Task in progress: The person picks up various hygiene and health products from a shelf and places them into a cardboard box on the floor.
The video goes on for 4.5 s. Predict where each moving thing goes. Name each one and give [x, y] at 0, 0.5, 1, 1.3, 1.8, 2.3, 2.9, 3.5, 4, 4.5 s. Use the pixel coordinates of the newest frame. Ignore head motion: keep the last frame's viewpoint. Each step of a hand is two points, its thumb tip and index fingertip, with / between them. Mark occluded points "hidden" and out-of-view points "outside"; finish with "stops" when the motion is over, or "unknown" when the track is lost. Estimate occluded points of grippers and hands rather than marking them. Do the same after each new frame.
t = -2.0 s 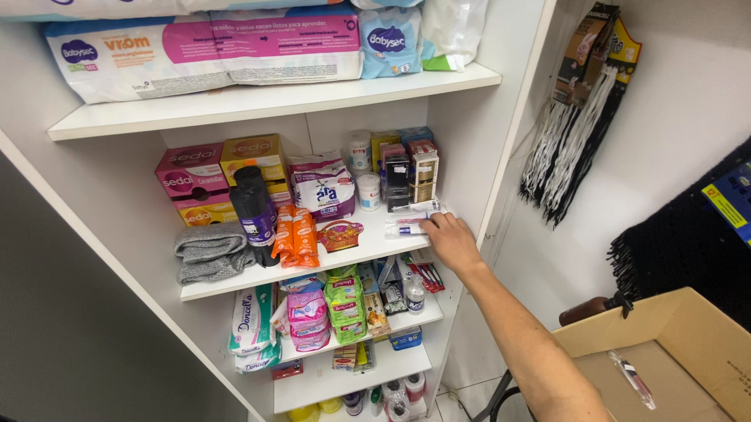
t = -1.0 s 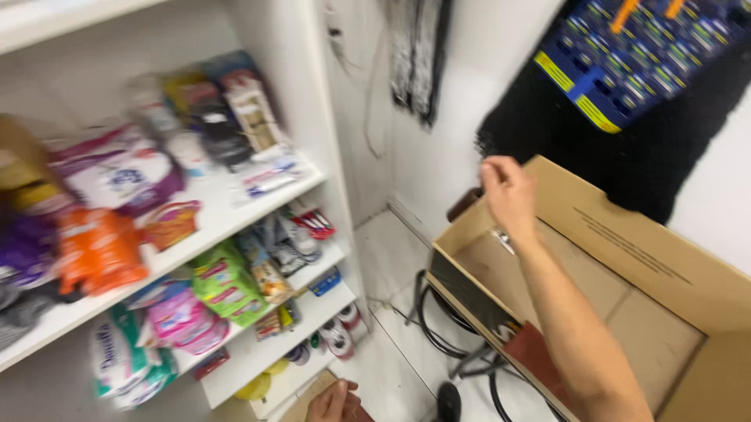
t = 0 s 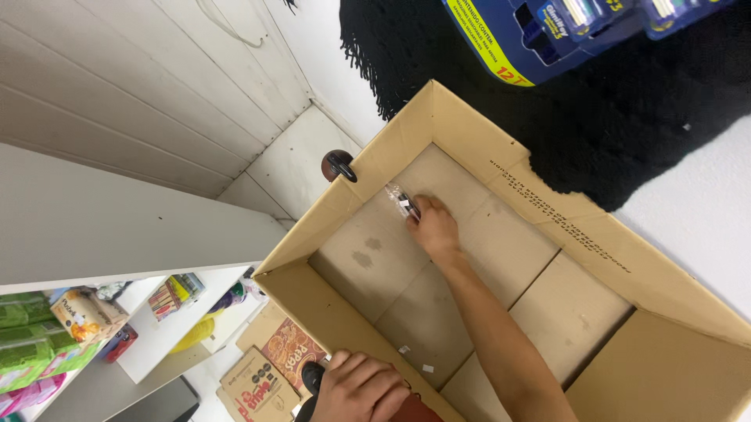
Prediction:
small cosmetic tube in clear wrapper: [406, 207] [422, 233] [410, 257] [413, 259] [389, 303] [386, 320] [289, 362] outside outside outside
left hand: [409, 386]/[403, 386] [412, 373]/[397, 375] [418, 376]/[402, 375] [413, 374]/[403, 374] [387, 316]/[378, 293] [374, 323]/[383, 312] [260, 347]/[279, 340] outside outside unknown
right hand: [411, 218]/[416, 205] [435, 221]/[406, 226] [420, 247]/[407, 253] [424, 251]/[404, 261] [392, 302]/[379, 305] [393, 317]/[378, 322] [290, 361]/[274, 368] outside outside outside

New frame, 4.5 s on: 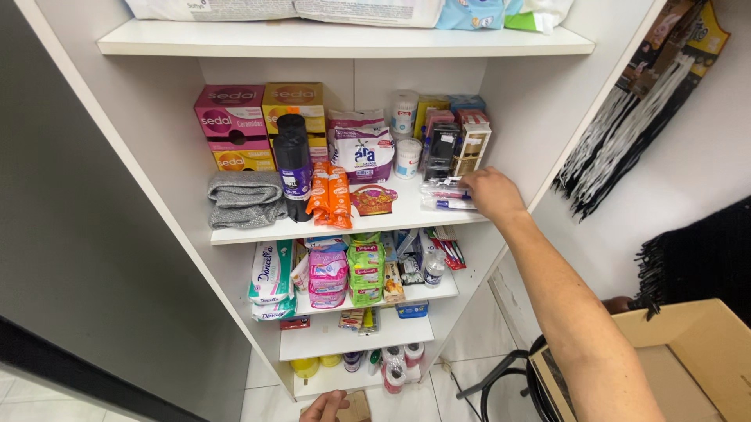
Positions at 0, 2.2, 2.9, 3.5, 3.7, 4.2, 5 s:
white and teal Doncella pack: [271, 271] [271, 271] [271, 271] [271, 271] [271, 271] [274, 266] [273, 303]

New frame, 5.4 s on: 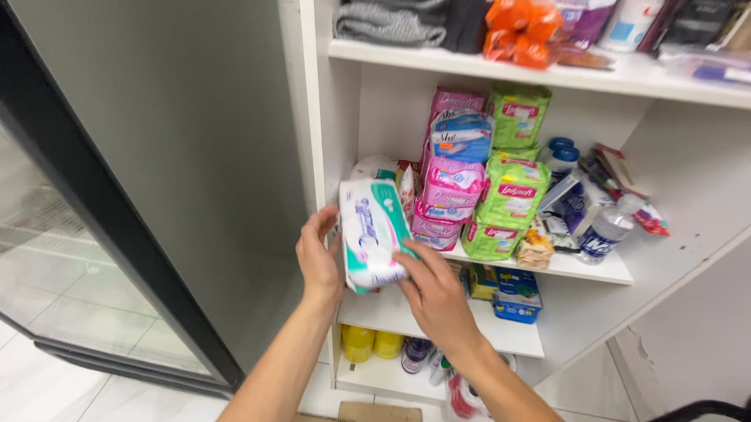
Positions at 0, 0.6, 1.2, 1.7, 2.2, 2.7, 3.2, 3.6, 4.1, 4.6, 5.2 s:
white and teal Doncella pack: [374, 232] [509, 312] outside outside hidden outside outside outside outside hidden hidden
left hand: [317, 218]/[338, 208] [401, 254]/[392, 241] [595, 360]/[553, 335] outside outside outside outside outside outside outside outside/[465, 382]
right hand: [401, 277]/[395, 256] [639, 394]/[631, 342] outside outside unknown

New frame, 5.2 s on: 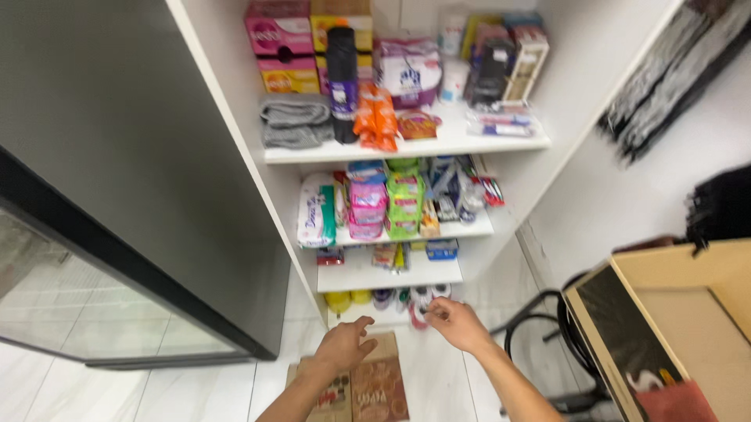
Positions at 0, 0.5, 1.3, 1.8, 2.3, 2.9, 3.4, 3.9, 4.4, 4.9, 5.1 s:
green Ladysoft pack: [405, 202] [405, 202] [405, 198] [407, 198] [413, 221] [425, 218] [482, 240] [696, 350] outside outside outside
left hand: [375, 342]/[372, 322] [366, 234]/[360, 213] [394, 229]/[399, 211] [392, 228]/[395, 220] [391, 229]/[394, 220] [398, 231]/[397, 214] [466, 250]/[457, 212] [686, 364]/[687, 306] outside outside outside
right hand: [427, 316]/[428, 316] [413, 222]/[427, 204] [398, 223]/[426, 189] [399, 218]/[423, 190] [408, 245]/[433, 216] [422, 239]/[451, 213] [482, 262]/[512, 239] [711, 382]/[738, 360] outside outside outside

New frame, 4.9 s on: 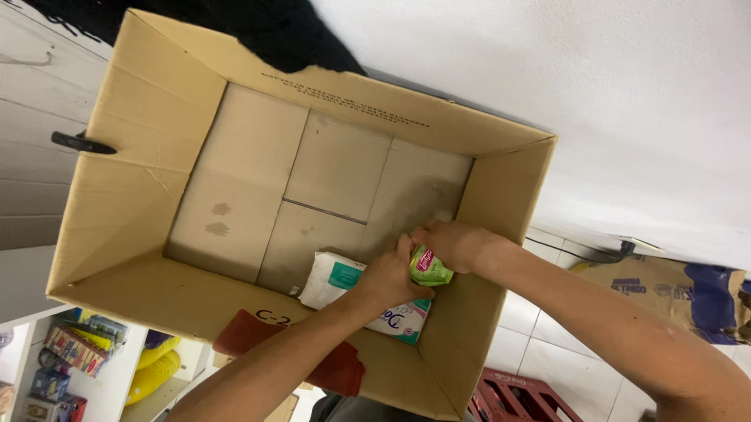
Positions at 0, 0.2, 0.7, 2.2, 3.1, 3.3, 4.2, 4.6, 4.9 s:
left hand: [441, 294]/[412, 253] [440, 294]/[411, 259] [436, 297]/[411, 264] outside outside outside outside outside outside
right hand: [450, 260]/[416, 238] [450, 261]/[418, 243] [451, 264]/[445, 256] outside outside outside outside outside outside

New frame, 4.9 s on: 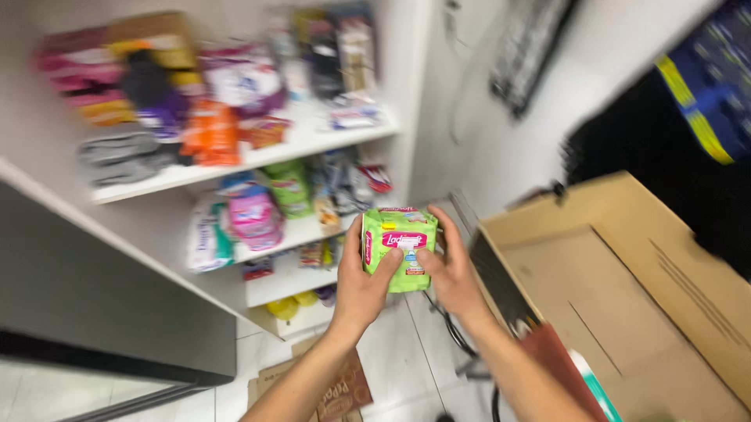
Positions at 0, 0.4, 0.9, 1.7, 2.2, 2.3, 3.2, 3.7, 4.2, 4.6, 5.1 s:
white and teal Doncella pack: [595, 387] [595, 387] [595, 387] outside [590, 385] [588, 383] [588, 358] [588, 358] [588, 358] [588, 358] hidden
green Ladysoft pack: [399, 249] [677, 303] outside outside outside outside outside outside outside hidden hidden
left hand: [399, 250]/[361, 215] [624, 334]/[595, 268] outside/[724, 374] outside/[648, 412] [563, 373]/[596, 381] [561, 370]/[594, 379] outside outside [603, 380]/[591, 371] [396, 331]/[394, 324] [288, 273]/[271, 257]
right hand: [416, 253]/[431, 211] [627, 337]/[632, 288] outside/[736, 394] outside/[726, 419] outside outside outside outside/[681, 415] [586, 343]/[603, 348] [404, 310]/[411, 305] [311, 251]/[316, 239]

